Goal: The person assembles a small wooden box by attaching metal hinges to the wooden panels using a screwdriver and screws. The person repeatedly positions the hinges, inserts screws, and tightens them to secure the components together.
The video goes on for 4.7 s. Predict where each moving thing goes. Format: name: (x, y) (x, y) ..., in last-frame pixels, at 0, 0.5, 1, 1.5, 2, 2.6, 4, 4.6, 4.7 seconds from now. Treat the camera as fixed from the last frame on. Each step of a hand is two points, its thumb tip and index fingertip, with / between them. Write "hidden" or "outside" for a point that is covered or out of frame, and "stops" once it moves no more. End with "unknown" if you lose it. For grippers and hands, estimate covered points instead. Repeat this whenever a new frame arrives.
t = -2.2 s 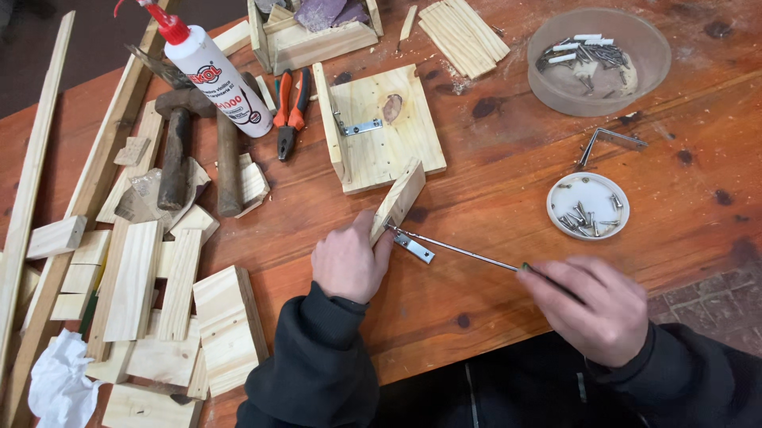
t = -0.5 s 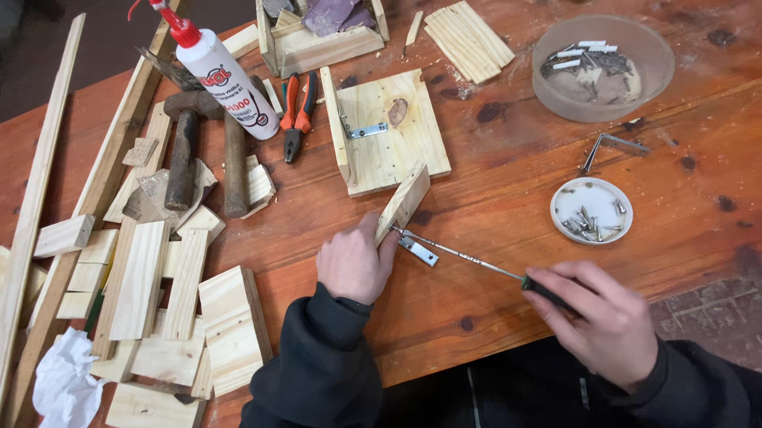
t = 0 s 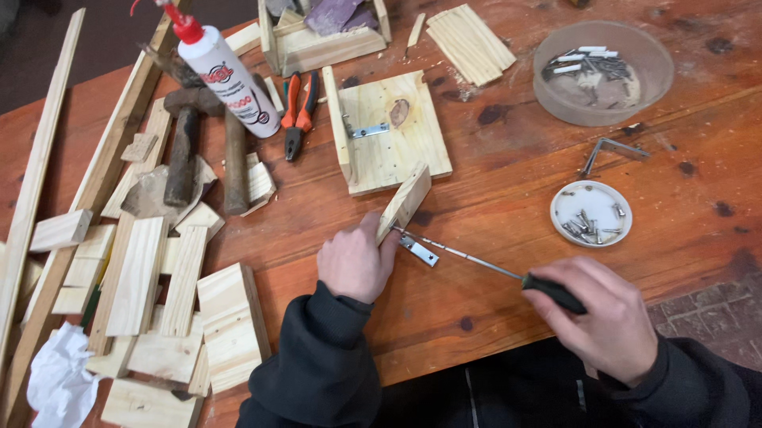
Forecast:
black and green screwdriver: (520, 279) (524, 273) (535, 277) (528, 275) (546, 236) (529, 219) (540, 217) (542, 291) (544, 296)
small wooden panel with screw holes: (404, 203) (405, 200) (407, 202) (405, 202) (407, 202) (422, 210) (458, 201) (431, 207) (430, 206)
metal L-shaped bracket: (416, 247) (417, 245) (419, 249) (418, 246) (418, 248) (430, 251) (473, 238) (441, 246) (442, 246)
left hand: (396, 235)/(377, 232) (395, 231)/(376, 230) (401, 231)/(385, 224) (396, 234)/(381, 225) (399, 233)/(379, 230) (408, 241)/(396, 233) (448, 224)/(431, 222) (420, 233)/(408, 230) (420, 230)/(404, 232)
right hand: (529, 295)/(534, 275) (525, 286)/(530, 268) (535, 283)/(541, 269) (532, 283)/(531, 266) (545, 245)/(548, 230) (448, 244)/(455, 231) (544, 253)/(545, 224) (552, 320)/(539, 291) (550, 316)/(532, 298)

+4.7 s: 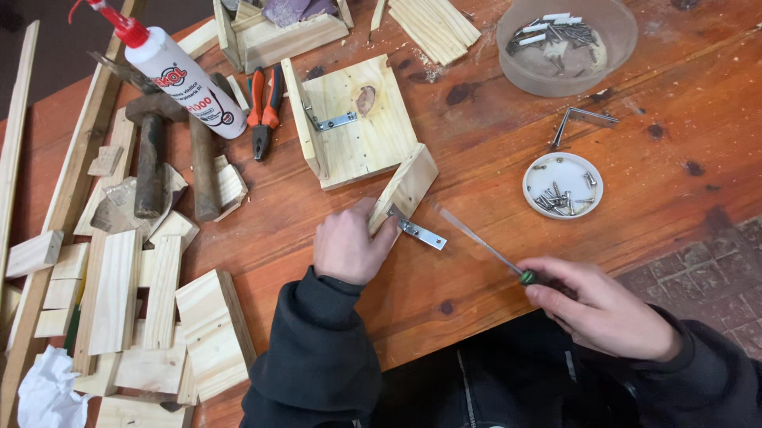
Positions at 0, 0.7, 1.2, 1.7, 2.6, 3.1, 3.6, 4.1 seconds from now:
black and green screwdriver: (520, 272) (507, 281) (508, 279) (510, 275) (509, 267) (510, 259) stops
right hand: (529, 291)/(511, 275) (520, 290)/(497, 273) (515, 289)/(498, 271) (526, 268)/(515, 299) (532, 266)/(525, 282) (511, 275)/(517, 241) (520, 268)/(512, 265) (529, 270)/(514, 261)

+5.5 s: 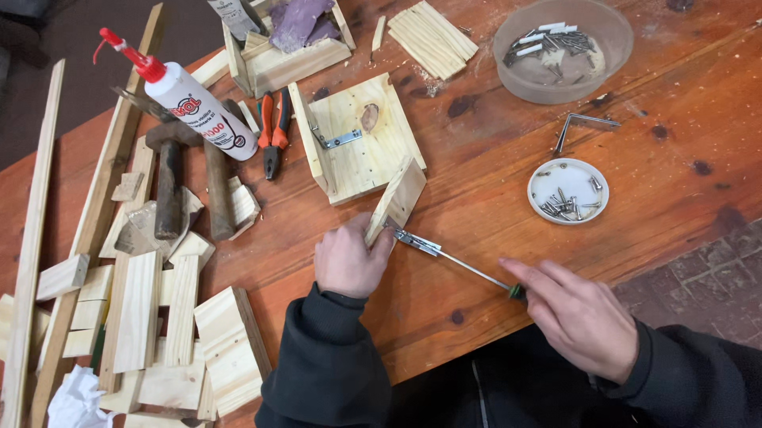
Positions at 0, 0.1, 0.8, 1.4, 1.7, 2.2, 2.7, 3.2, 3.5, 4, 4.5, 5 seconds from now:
black and green screwdriver: (510, 289) (507, 292) (532, 265) (493, 211) stops
small wooden panel with screw holes: (395, 202) (395, 203) (395, 202) (395, 205) (394, 209) (382, 233) (381, 245) (375, 246) (375, 246) (375, 246) (375, 246) (334, 269)
metal L-shaped bracket: (413, 241) (412, 242) (412, 240) (409, 240) (398, 232) (413, 254) (415, 260) stops
small metal screw: hidden hidden hidden hidden hidden (424, 261) (463, 277) (589, 206) (581, 200) hidden hidden hidden
left hand: (389, 231)/(378, 235) (388, 232)/(376, 237) (388, 231)/(377, 236) (387, 232)/(377, 237) (387, 236)/(378, 238) (383, 246)/(371, 218) (369, 243)/(355, 226) (606, 292)/(580, 234) (619, 310)/(569, 222) (608, 287)/(569, 225) (426, 300)/(410, 277) (344, 326)/(296, 310)
right hand: (533, 296)/(503, 259) (524, 292)/(499, 261) (538, 277)/(536, 260) (428, 244)/(435, 233) (407, 242)/(418, 244) (424, 261)/(432, 264) (472, 281)/(472, 279) (595, 213)/(592, 209) (602, 203)/(591, 202) (593, 207)/(587, 205) (463, 264)/(456, 255) (357, 292)/(351, 286)

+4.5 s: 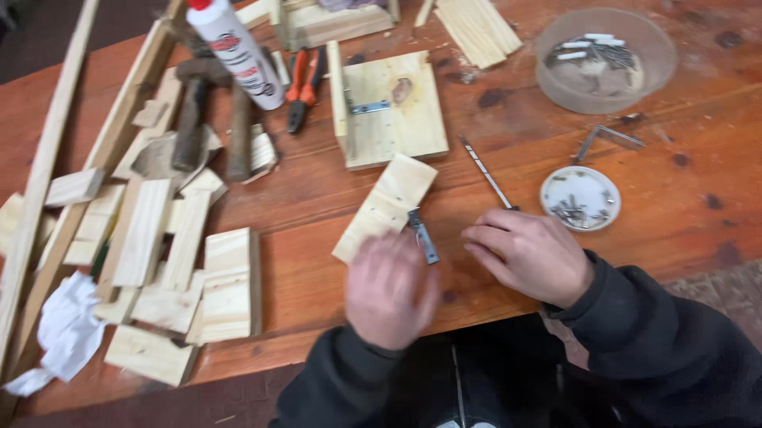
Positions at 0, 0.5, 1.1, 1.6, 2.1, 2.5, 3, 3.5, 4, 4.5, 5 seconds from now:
black and green screwdriver: (508, 206) (508, 206) (508, 206) (508, 206) (508, 206) (508, 206) (508, 206) (508, 206) (508, 206) (522, 199) (534, 198)
small wooden panel with screw holes: (385, 210) (348, 225) (287, 287) (277, 277) stops
metal L-shaped bracket: (423, 235) (423, 235) (423, 235) (423, 235) (444, 232) (576, 148) (596, 127) stops
L-shaped wooden box assembly with bracket: (383, 108) (383, 108) (383, 108) (383, 108) (383, 108) (383, 108) (383, 108) (383, 108) (380, 102) (389, 110) (429, 194)
left hand: (431, 269)/(421, 243) (345, 280)/(303, 256) (297, 349)/(243, 342) (275, 348)/(255, 346) (436, 293)/(412, 269) (549, 185)/(545, 184) (586, 150)/(586, 137) (583, 145)/(579, 135) (474, 130)/(451, 107) (441, 161)/(437, 135) (445, 267)/(440, 239)
right hand: (470, 244)/(466, 235) (367, 248)/(363, 241) (310, 289)/(295, 275) (300, 279)/(285, 265) (463, 222)/(461, 220) (619, 163)/(622, 141) (629, 139)/(630, 135) (617, 141)/(618, 134) (561, 202)/(564, 187) (531, 223)/(530, 202) (565, 207)/(566, 192)

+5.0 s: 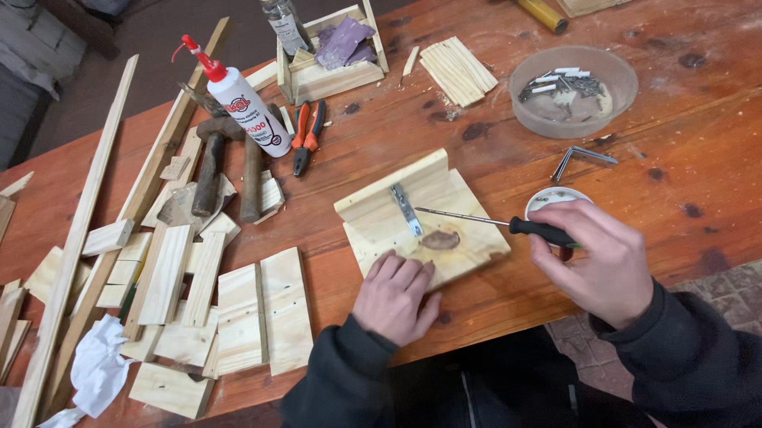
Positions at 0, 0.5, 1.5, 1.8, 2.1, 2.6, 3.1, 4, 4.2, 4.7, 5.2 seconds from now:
black and green screwdriver: (508, 224) (466, 200) (398, 181) (395, 183) (392, 184) (382, 187) (381, 181) (379, 184) (383, 180) (375, 183) (397, 190)
L-shaped wooden box assembly with bracket: (419, 226) (420, 244) stops
left hand: (438, 293)/(431, 267) (407, 241)/(411, 233) (406, 247)/(407, 239) (407, 246)/(407, 238) (406, 246)/(407, 239) (408, 244)/(406, 244) (405, 242)/(407, 229) (407, 221)/(402, 217) (398, 211)/(378, 158) (403, 175)/(380, 180) (386, 185)/(379, 159)
right hand: (534, 230)/(533, 216) (469, 183)/(495, 135) (394, 156)/(388, 103) (391, 159)/(382, 111) (386, 162)/(376, 111) (378, 172)/(363, 128) (366, 143)/(353, 115) (355, 152)/(350, 124) (376, 136)/(352, 120) (345, 163)/(335, 128) (349, 155)/(359, 142)

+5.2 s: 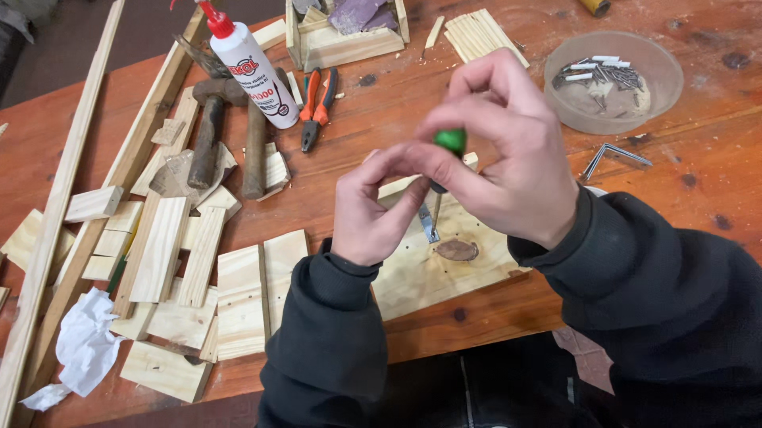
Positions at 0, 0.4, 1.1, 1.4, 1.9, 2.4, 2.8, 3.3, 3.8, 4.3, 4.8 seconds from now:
black and green screwdriver: (439, 185) (437, 179) (424, 172) (558, 188) (540, 245) (533, 237) (533, 237) (533, 237) (538, 246) (583, 201) (442, 176)
small metal screw: (433, 235) (433, 235) (431, 236) (426, 235) (422, 234) (516, 260) (538, 264) (557, 239) hidden hidden hidden
left hand: (428, 179)/(424, 150) (438, 187)/(426, 144) (432, 185)/(414, 175) (433, 238)/(419, 226) (442, 240)/(439, 236) (561, 259)/(571, 252) (601, 260)/(604, 252) (574, 257)/(568, 244) (541, 241)/(536, 237) (421, 224)/(420, 220) (420, 228)/(417, 218)
right hand: (407, 148)/(418, 132) (448, 141)/(406, 125) (404, 163)/(403, 122) (559, 196)/(605, 167) (549, 278)/(572, 284) (577, 271)/(570, 264) (608, 257)/(603, 254) (607, 228)/(608, 229) (550, 288)/(555, 253) (614, 215)/(705, 169) (433, 168)/(466, 109)

